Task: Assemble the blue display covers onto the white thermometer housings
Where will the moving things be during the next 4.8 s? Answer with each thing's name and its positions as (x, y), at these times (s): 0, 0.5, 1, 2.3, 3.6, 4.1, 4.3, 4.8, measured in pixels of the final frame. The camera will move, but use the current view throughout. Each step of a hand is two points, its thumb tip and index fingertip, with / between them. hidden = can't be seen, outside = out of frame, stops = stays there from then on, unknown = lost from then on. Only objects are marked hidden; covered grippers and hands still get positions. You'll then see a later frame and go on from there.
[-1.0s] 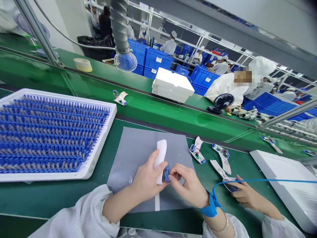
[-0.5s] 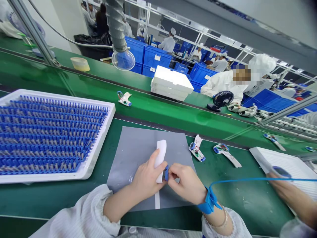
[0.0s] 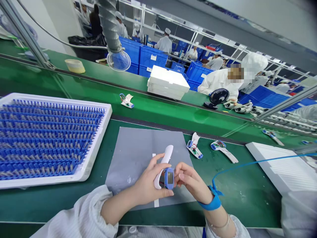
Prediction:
white thermometer housing with blue display cover: (165, 170) (163, 167) (164, 170) (232, 181) stops
white thermometer housing with blue display cover: (127, 100) (127, 100) (127, 100) (127, 100) (167, 153) (180, 166) (180, 172) (163, 171)
left hand: (173, 197)/(171, 168) (175, 200)/(167, 167) (175, 201)/(166, 169) (177, 207)/(180, 183) (155, 167)/(159, 158) (161, 177)/(162, 165) (162, 180)/(161, 164) (167, 197)/(174, 181)
right hand: (176, 174)/(176, 177) (172, 175)/(171, 175) (171, 177)/(171, 177) (213, 157)/(215, 159) (162, 183)/(162, 161) (164, 188)/(166, 171) (164, 188)/(165, 173) (170, 192)/(166, 181)

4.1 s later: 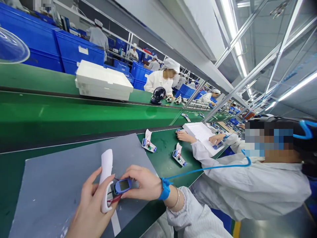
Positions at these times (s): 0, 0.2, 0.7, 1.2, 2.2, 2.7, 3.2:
white thermometer housing with blue display cover: (110, 182) (108, 190) hidden (32, 237) (86, 196) (85, 201) (83, 200)
left hand: (114, 193)/(114, 178) (115, 196)/(112, 177) (112, 220)/(127, 189) (123, 213)/(126, 188) (128, 205)/(124, 183) (134, 210)/(127, 184) (136, 214)/(124, 184)
right hand: (118, 204)/(118, 182) (118, 204)/(117, 186) (122, 206)/(113, 198) (127, 197)/(121, 199) (133, 187)/(133, 190) (126, 189)/(126, 189) (124, 191)/(128, 191)

